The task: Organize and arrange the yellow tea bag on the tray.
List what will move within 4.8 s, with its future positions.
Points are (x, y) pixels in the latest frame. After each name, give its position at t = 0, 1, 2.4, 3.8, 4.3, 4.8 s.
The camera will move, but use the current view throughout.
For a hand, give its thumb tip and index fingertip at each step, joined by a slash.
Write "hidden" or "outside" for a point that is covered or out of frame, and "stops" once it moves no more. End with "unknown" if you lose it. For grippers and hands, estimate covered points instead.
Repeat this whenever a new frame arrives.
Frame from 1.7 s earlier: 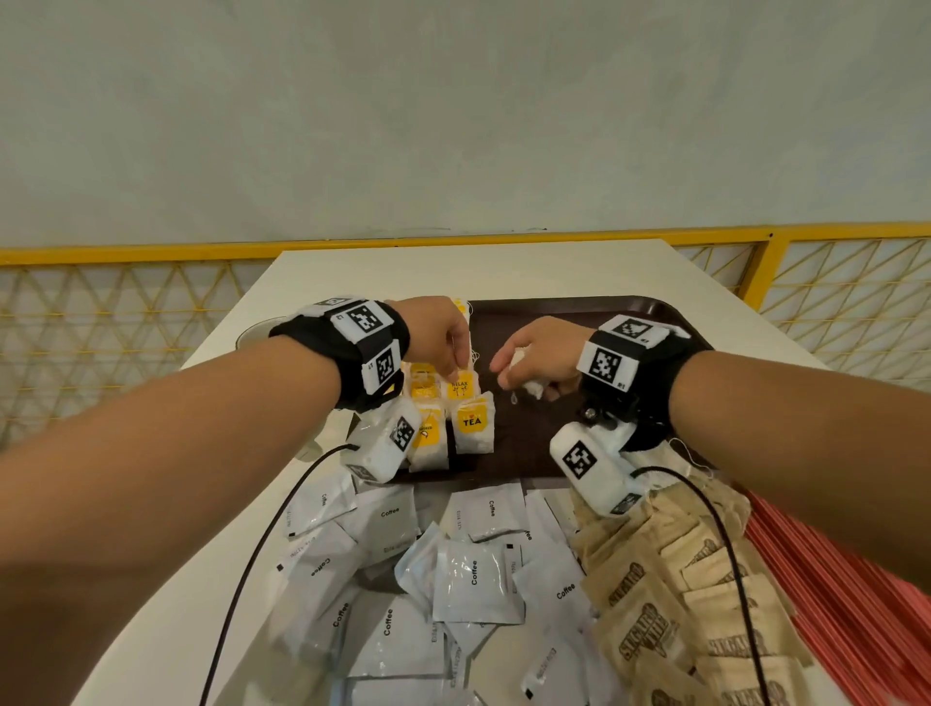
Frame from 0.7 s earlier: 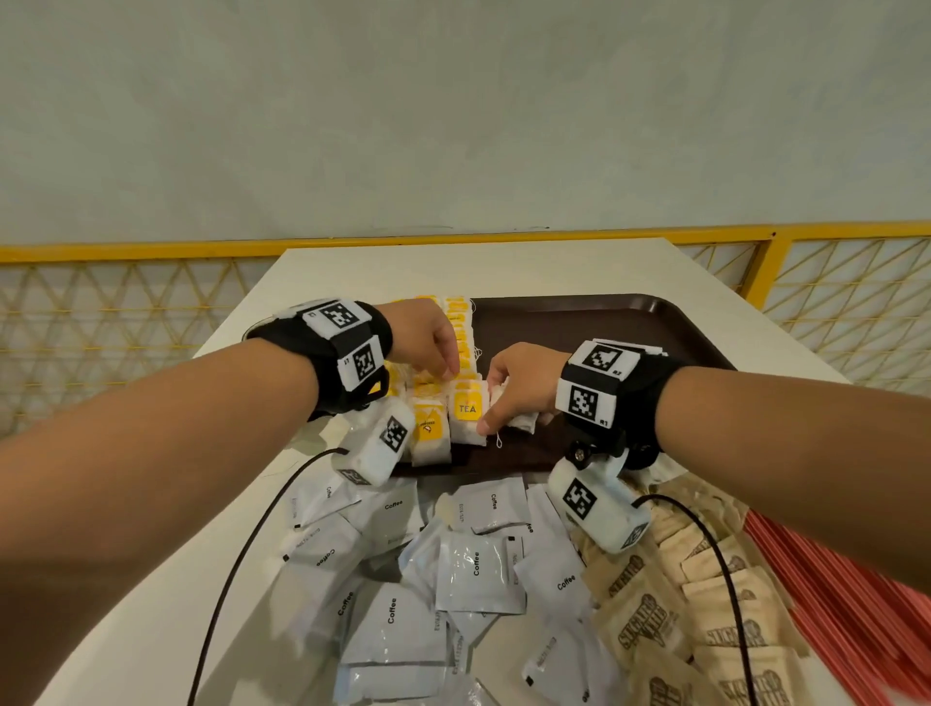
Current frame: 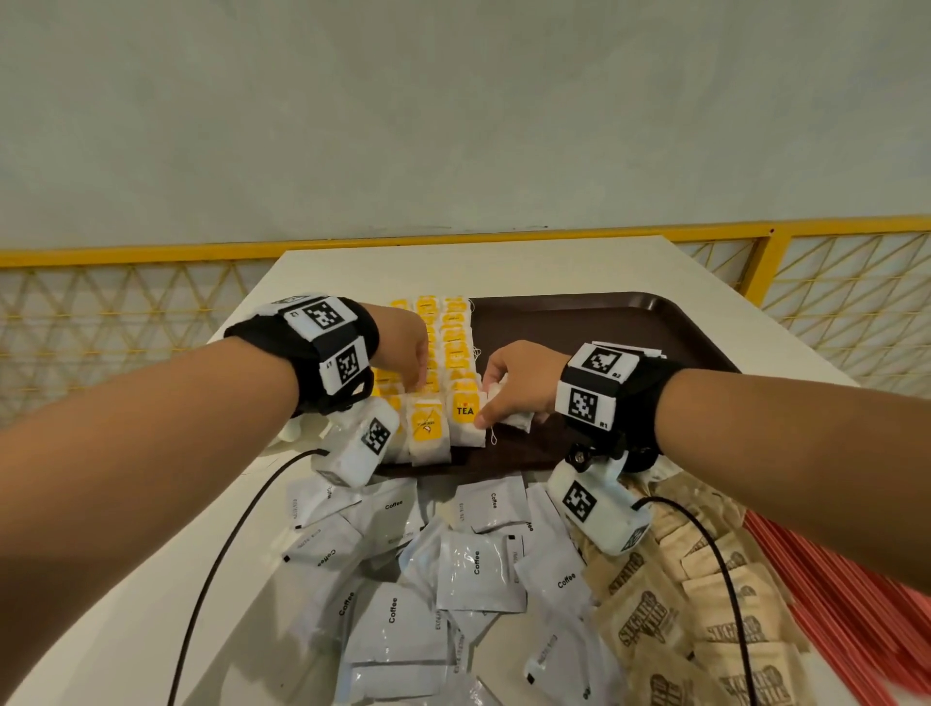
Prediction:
yellow tea bag with red logo: hidden (486, 401) (508, 448) (475, 436) (477, 439) (481, 450)
yellow tea bag with red logo: (515, 418) (526, 390) hidden (513, 486) (516, 495) (529, 465)
left hand: (421, 379)/(418, 386) (473, 382)/(478, 386) (476, 418)/(502, 365) (464, 417)/(469, 401) (471, 426)/(472, 398) (457, 441)/(463, 446)
right hand: (469, 420)/(484, 395) (538, 380)/(535, 372) (519, 427)/(497, 392) (564, 424)/(540, 420) (501, 476)/(504, 465) (521, 410)/(503, 424)

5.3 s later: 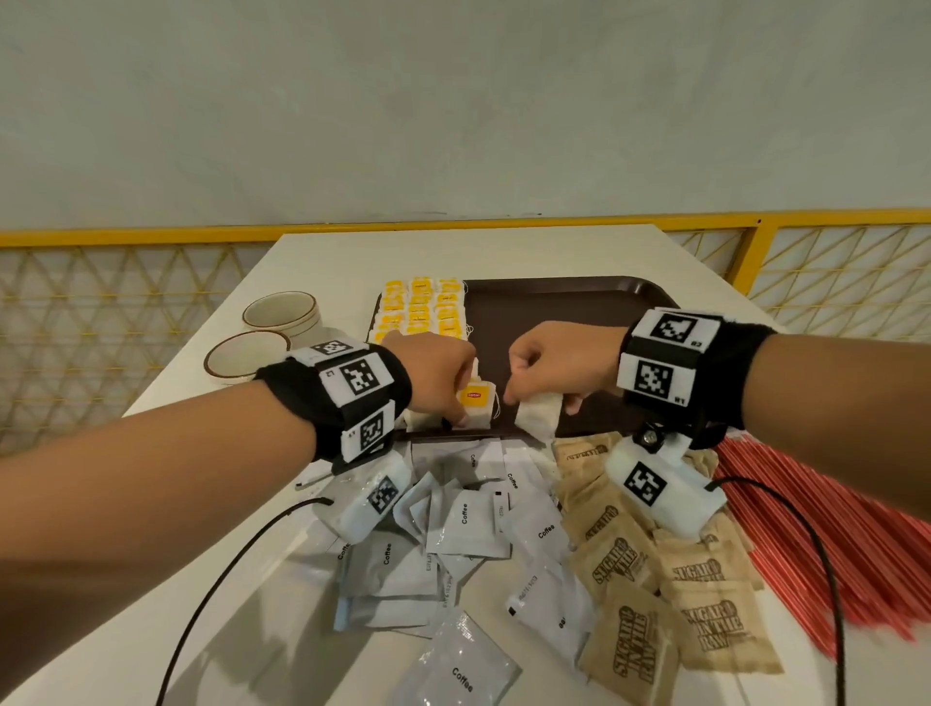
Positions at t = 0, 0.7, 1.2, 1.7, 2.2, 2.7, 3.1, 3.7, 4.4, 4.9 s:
yellow tea bag with red logo: (476, 403) (469, 404) (453, 402) (453, 402) (453, 402) (453, 402) (453, 402) hidden hidden hidden
yellow tea bag with red logo: (538, 416) (510, 393) (493, 405) (484, 412) (478, 408) (508, 403) (474, 399) (462, 403) stops
left hand: (472, 416)/(457, 387) (476, 389)/(469, 378) (453, 398)/(445, 388) (448, 375)/(441, 374) (453, 371)/(435, 366) (466, 387)/(458, 379) (463, 363)/(455, 357) (458, 369)/(450, 366) (455, 408)/(441, 398) (453, 393)/(447, 383)
right hand: (507, 397)/(527, 388) (505, 398)/(497, 391) (480, 407)/(481, 403) (471, 412)/(465, 415) (467, 405)/(449, 409) (495, 394)/(498, 391) (468, 391)/(468, 380) (468, 412)/(470, 389) (473, 387)/(472, 381) (475, 405)/(479, 374)

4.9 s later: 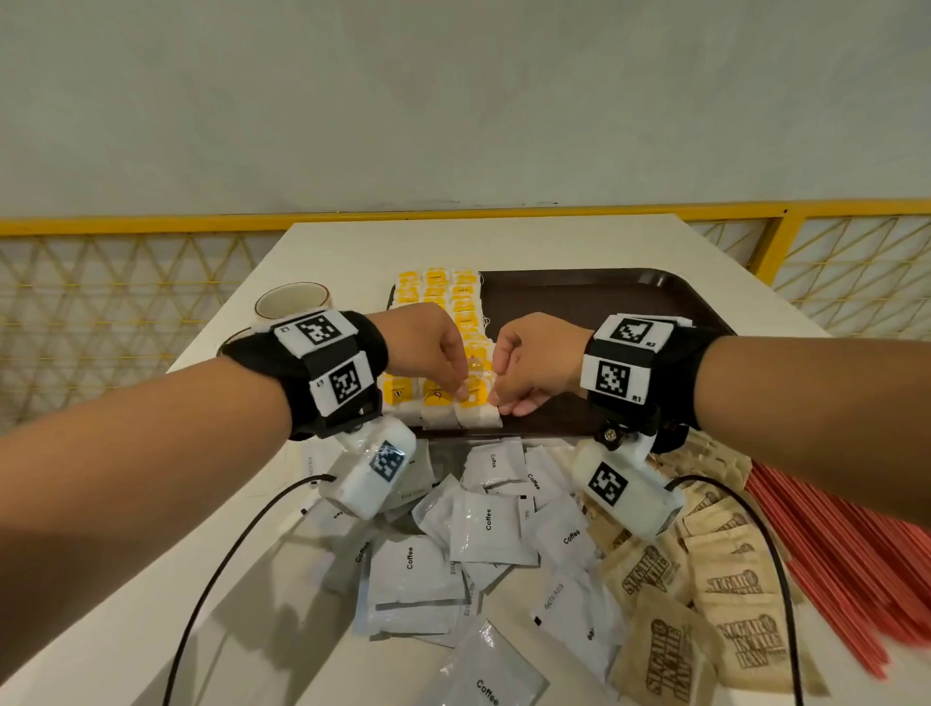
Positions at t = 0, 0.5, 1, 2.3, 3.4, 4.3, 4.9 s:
left hand: (472, 390)/(465, 379) (449, 346)/(446, 343) (460, 348)/(452, 348) (432, 344)/(413, 352) (434, 358)/(425, 361) (458, 366)/(448, 362) (474, 371)/(457, 363)
right hand: (495, 402)/(498, 371) (490, 369)/(487, 360) (489, 355)/(490, 350) (478, 374)/(463, 377) (464, 398)/(438, 405) (486, 413)/(504, 393) (486, 399)/(497, 383)

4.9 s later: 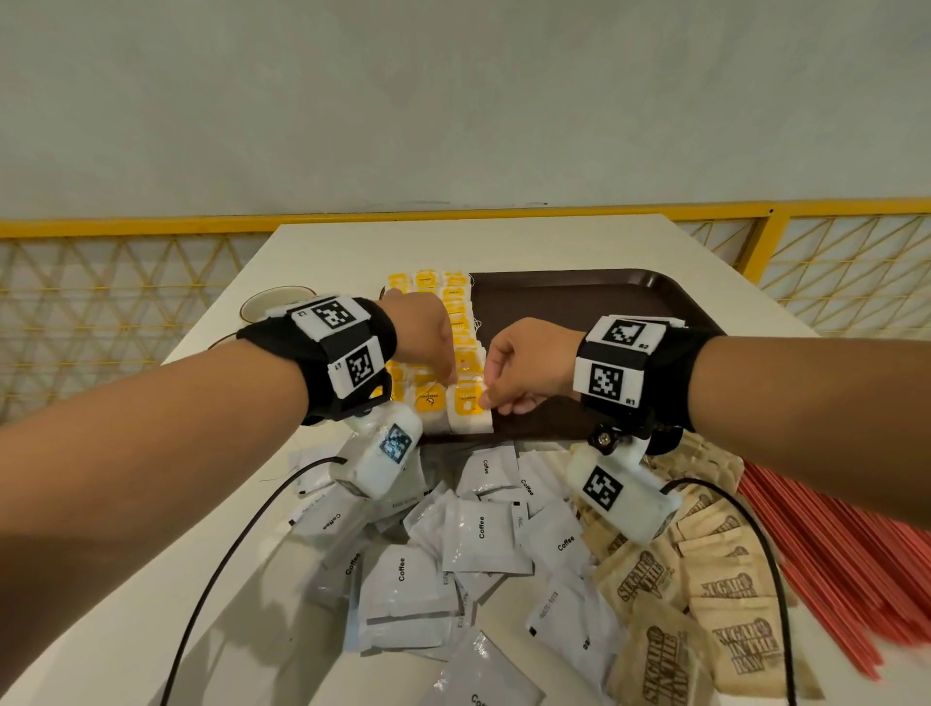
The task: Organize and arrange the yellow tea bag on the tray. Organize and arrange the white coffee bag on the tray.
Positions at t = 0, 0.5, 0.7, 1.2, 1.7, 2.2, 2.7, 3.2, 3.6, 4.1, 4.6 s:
stack of white coffee sachets: hidden hidden hidden hidden hidden hidden (515, 441) (494, 399) (489, 283) (544, 247) (555, 241)
left hand: (465, 375)/(448, 367) (459, 373)/(448, 367) (448, 348)/(432, 343) (445, 335)/(449, 337) (437, 332)/(451, 333) (460, 650)/(493, 597) (468, 446)/(452, 421) (478, 424)/(482, 390) (472, 252)/(458, 243) (512, 261)/(555, 228) (477, 222)/(533, 226)
right hand: (477, 403)/(489, 388) (490, 404)/(491, 390) (498, 382)/(494, 376) (489, 363)/(478, 359) (512, 414)/(498, 395) (522, 577)/(477, 480) (508, 441)/(475, 383) (510, 408)/(482, 378) (495, 304)/(494, 284) (535, 257)/(543, 248) (594, 232)/(602, 196)

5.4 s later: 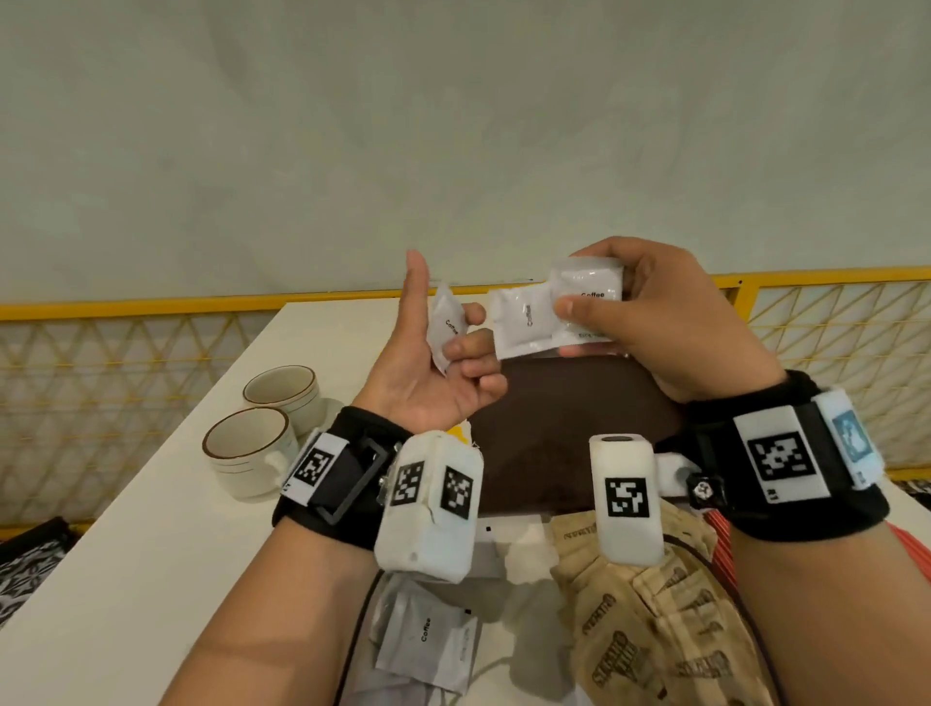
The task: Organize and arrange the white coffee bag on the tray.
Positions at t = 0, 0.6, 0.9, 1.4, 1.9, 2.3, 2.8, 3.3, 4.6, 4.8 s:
stack of white coffee sachets: (527, 316) (480, 320) (418, 315) (483, 358) (259, 302) (261, 306) (270, 308) (281, 312) (289, 315) (294, 320)
bunch of white coffee sachets: hidden hidden hidden hidden hidden hidden hidden hidden (396, 628) (409, 585)
left hand: (434, 254)/(474, 316) (447, 263)/(489, 279) (424, 273)/(441, 286) (496, 295)/(531, 349) (280, 244)/(288, 284) (285, 247)/(294, 289) (296, 256)/(304, 295) (308, 259)/(314, 297) (315, 261)/(321, 300) (326, 270)/(326, 301)
right hand: (555, 304)/(555, 278) (489, 325)/(502, 317) (520, 323)/(501, 293) (472, 385)/(463, 301) outside/(386, 665) outside outside outside (412, 649)/(358, 592) (401, 601)/(373, 557)

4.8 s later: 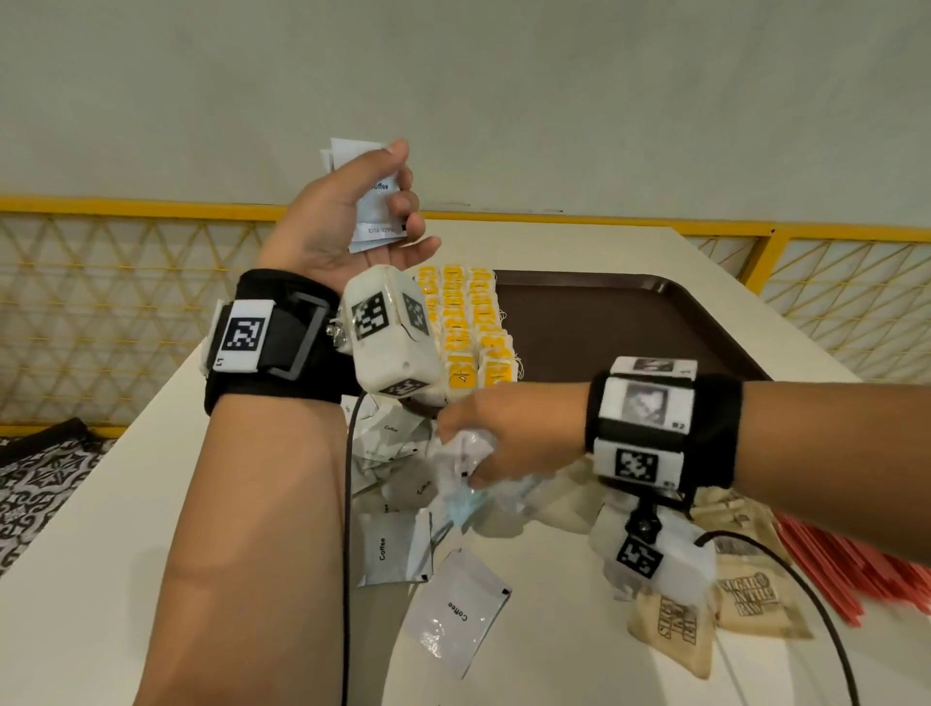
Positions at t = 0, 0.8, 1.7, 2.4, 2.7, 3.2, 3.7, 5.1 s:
stack of white coffee sachets: (374, 197) (533, 263) (510, 243) (507, 244) (520, 247) (523, 252) (550, 260) (566, 277)
bunch of white coffee sachets: (465, 466) (601, 263) (604, 232) (598, 228) (602, 221) (582, 253) hidden hidden
left hand: (411, 145)/(409, 178) (563, 184)/(602, 241) (558, 240)/(558, 218) (541, 207)/(539, 222) (520, 174)/(539, 229) (546, 197)/(557, 224) (555, 187)/(589, 237) (603, 220)/(604, 268)
right hand: (460, 477)/(430, 441) (583, 257)/(588, 216) (600, 217)/(609, 200) (588, 252)/(597, 198) (611, 220)/(609, 207) (581, 240)/(610, 137) (541, 319)/(538, 185) (582, 262)/(583, 244)

